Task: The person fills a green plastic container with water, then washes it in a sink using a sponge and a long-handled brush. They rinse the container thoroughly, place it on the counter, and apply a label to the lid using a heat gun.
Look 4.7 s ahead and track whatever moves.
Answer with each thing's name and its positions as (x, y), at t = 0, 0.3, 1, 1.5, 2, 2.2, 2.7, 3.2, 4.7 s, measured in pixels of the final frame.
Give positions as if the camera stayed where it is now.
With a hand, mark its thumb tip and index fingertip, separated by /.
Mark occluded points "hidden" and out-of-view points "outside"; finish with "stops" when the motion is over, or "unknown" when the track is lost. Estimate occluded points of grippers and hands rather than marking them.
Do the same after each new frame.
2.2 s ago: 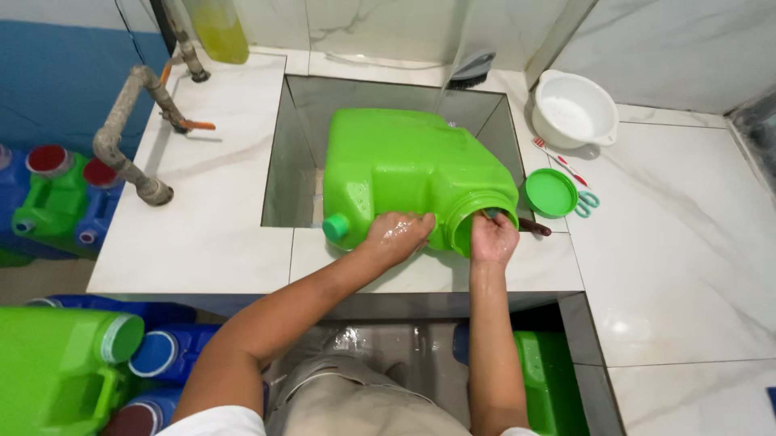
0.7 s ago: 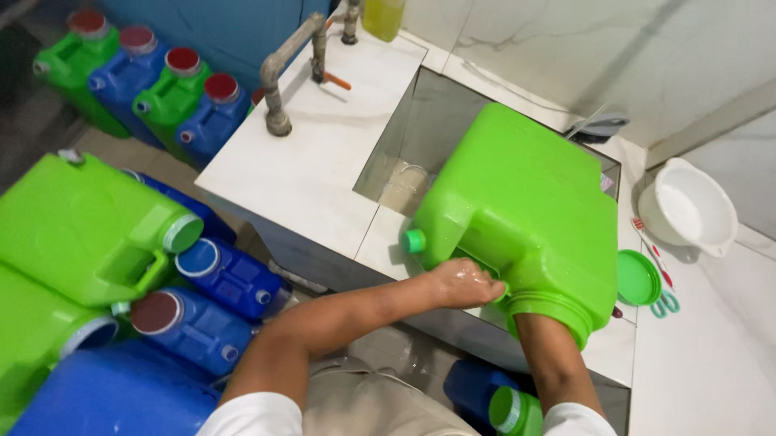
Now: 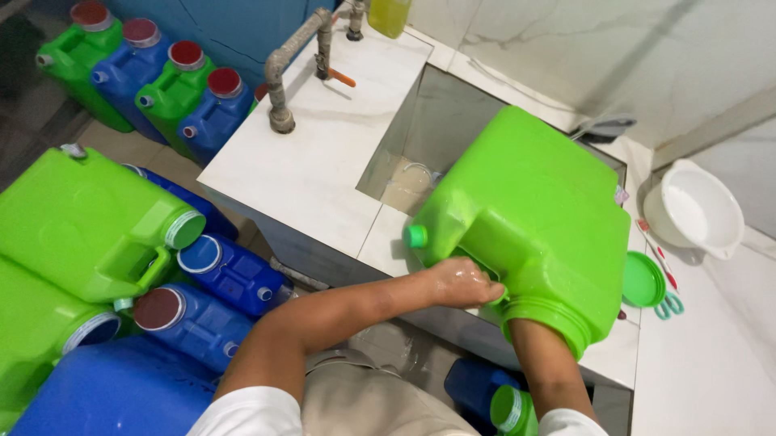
large green plastic jerrycan: (526, 225) (528, 225) (525, 220) (522, 219) (504, 216) (500, 208) (476, 197) (468, 201) (517, 147)
left hand: (483, 292)/(482, 290) (479, 297)/(479, 292) (489, 289)/(490, 269) (500, 265)/(500, 246) (505, 220)/(505, 207) (504, 203)/(504, 191) (477, 185)/(480, 170) (483, 192)/(478, 178) (419, 138)/(427, 157)
right hand: (541, 209)/(538, 193) (532, 211)/(529, 196) (560, 237)/(558, 222) (527, 289)/(522, 287) (542, 243)/(541, 240) (532, 230)/(528, 230) (662, 212)/(659, 202) (562, 51)/(557, 78) (568, 99)/(593, 63)

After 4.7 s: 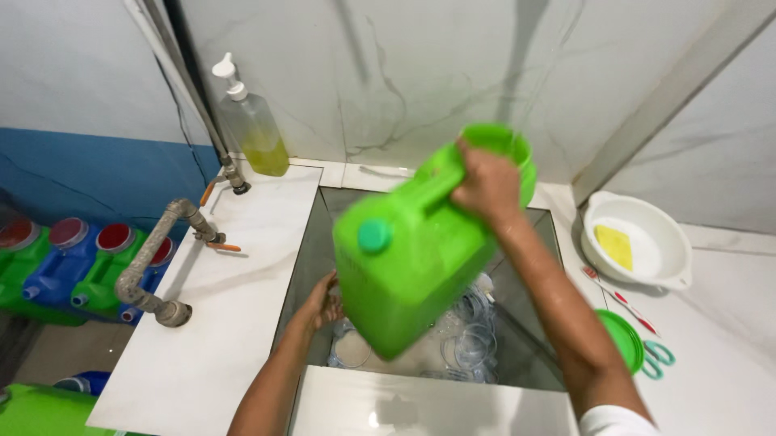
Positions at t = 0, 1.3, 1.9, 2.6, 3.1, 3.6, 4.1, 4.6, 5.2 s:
large green plastic jerrycan: (424, 242) (506, 227) (525, 227) (518, 228) (487, 228) (478, 229) (467, 195) (440, 232) (452, 288)
orange valve lever: (224, 247) (225, 240) (202, 232) hidden hidden (217, 249) stops
left hand: (338, 256)/(357, 266) (242, 206)/(230, 209) (177, 201)/(177, 200) (203, 223)/(174, 207) (204, 227)/(175, 208) (236, 252)/(221, 232) (325, 209)/(339, 204) (243, 198)/(237, 183) (462, 258)/(456, 240)
right hand: (452, 184)/(458, 146) (449, 262)/(439, 266) (440, 264)/(433, 264) (439, 275)/(434, 271) (430, 276)/(427, 270) (428, 274)/(426, 265) (441, 254)/(436, 236) (526, 249)/(536, 231) (462, 210)/(454, 216)

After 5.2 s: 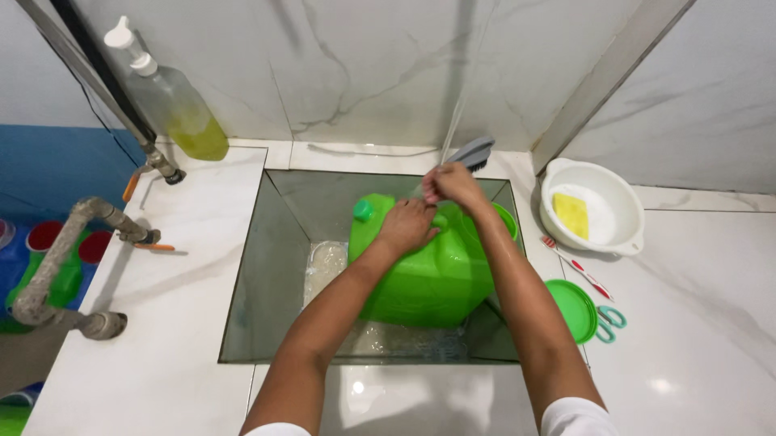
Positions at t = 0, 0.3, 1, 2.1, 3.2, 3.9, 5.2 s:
large green plastic jerrycan: (427, 264) (421, 265) (310, 245) (328, 235) (312, 249) (295, 228) (299, 207)
grey scrub brush: (470, 154) (466, 155) (432, 190) (411, 269) (487, 160) stops
left hand: (436, 232)/(430, 213) (416, 240)/(409, 218) (211, 277)/(210, 236) (232, 260)/(232, 240) (263, 262)/(266, 230) (227, 224)/(226, 206) (237, 180)/(248, 195)
right hand: (434, 180)/(426, 187) (454, 177)/(452, 178) (431, 180)/(427, 185) (416, 229)/(402, 239) (476, 162)/(484, 143) (407, 192)/(397, 199) (394, 182)/(383, 184)

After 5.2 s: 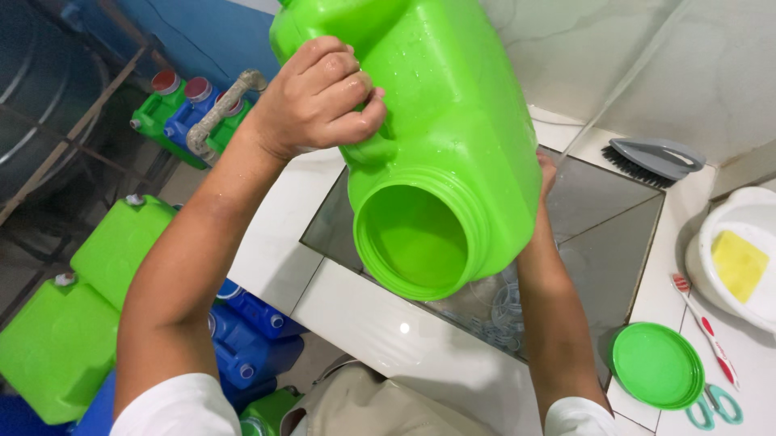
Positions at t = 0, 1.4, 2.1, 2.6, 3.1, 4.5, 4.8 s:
large green plastic jerrycan: (418, 139) (451, 160) (499, 210) (466, 267) (466, 253) (464, 242) (483, 231)
left hand: (369, 87)/(373, 104) (441, 112)/(448, 100) (509, 210)/(494, 187) (458, 302)/(451, 282) (420, 331)/(416, 334) (406, 303)/(408, 299) (462, 245)/(460, 232)
right hand: (528, 149)/(515, 147) (583, 152)/(568, 160) (553, 206)/(552, 213) (482, 304)/(475, 304) (454, 270)/(457, 257) (550, 385)/(524, 366) (515, 233)/(511, 233)

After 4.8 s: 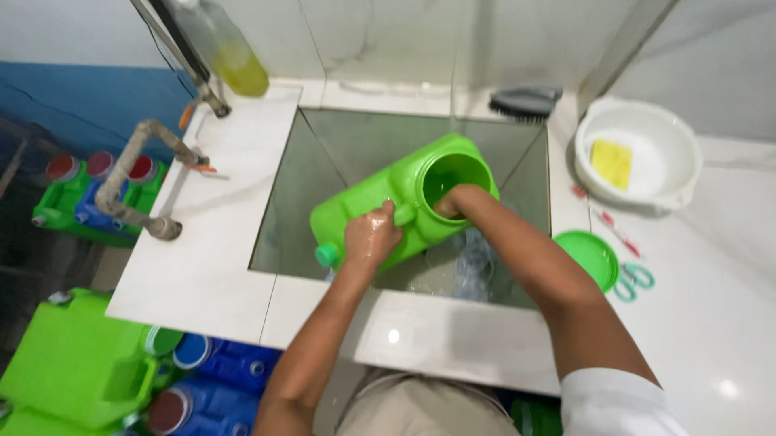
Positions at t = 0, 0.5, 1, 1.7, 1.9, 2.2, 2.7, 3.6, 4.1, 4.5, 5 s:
large green plastic jerrycan: (406, 206) (414, 198) (427, 203) (426, 58) (431, 95) (454, 149) (501, 127) (479, 113) (525, 121) (525, 114) (627, 159)
orange valve lever: (202, 168) (202, 168) (202, 168) (207, 169) (211, 171) (187, 149) (191, 157) (199, 171) (214, 174) stops
left hand: (392, 224)/(387, 214) (419, 167)/(398, 169) (439, 156)/(433, 162) (203, 154)/(196, 150) (206, 150)/(202, 144) (175, 129)/(180, 130) (181, 137)/(166, 127) (235, 142)/(227, 135) (363, 138)/(343, 95) (396, 193)/(367, 123) (453, 208)/(425, 106)
right hand: (438, 201)/(435, 203) (435, 120)/(430, 128) (446, 177)/(451, 137) (525, 44)/(522, 40) (474, 120)/(462, 124) (449, 171)/(439, 176) (455, 164)/(446, 167) (455, 161)/(444, 165) (499, 161)/(485, 163) (502, 161)/(488, 163) (567, 205)/(546, 207)

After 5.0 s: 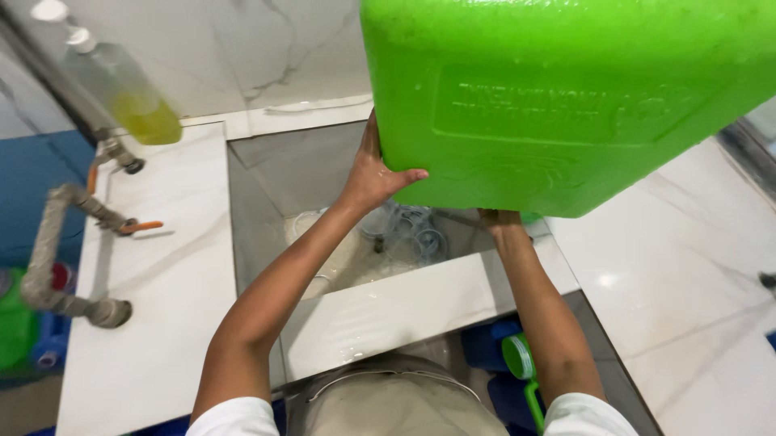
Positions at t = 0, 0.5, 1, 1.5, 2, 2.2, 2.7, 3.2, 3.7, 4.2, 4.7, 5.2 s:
large green plastic jerrycan: (552, 97) (740, 166) outside outside outside outside outside stops
round green lid: (530, 218) (530, 218) (530, 218) (530, 218) (530, 218) (530, 218) (530, 218) (530, 187) (401, 136) (403, 126) (408, 188) (638, 312)
left hand: (428, 179)/(379, 99) (584, 194)/(552, 117) (674, 174)/(703, 200) (702, 253)/(710, 319) (709, 336)/(678, 252) (717, 335)/(684, 254) (587, 245)/(581, 224) (521, 214)/(526, 210) (402, 97)/(408, 104) (403, 100)/(409, 97) (418, 174)/(410, 177) (627, 312)/(618, 304)
right hand: (499, 160)/(483, 167) (683, 223)/(666, 222) outside outside outside outside (769, 367)/(763, 362) (570, 242)/(572, 240) (393, 82)/(383, 89) (387, 86)/(381, 97) (447, 166)/(444, 154) (722, 416)/(714, 401)

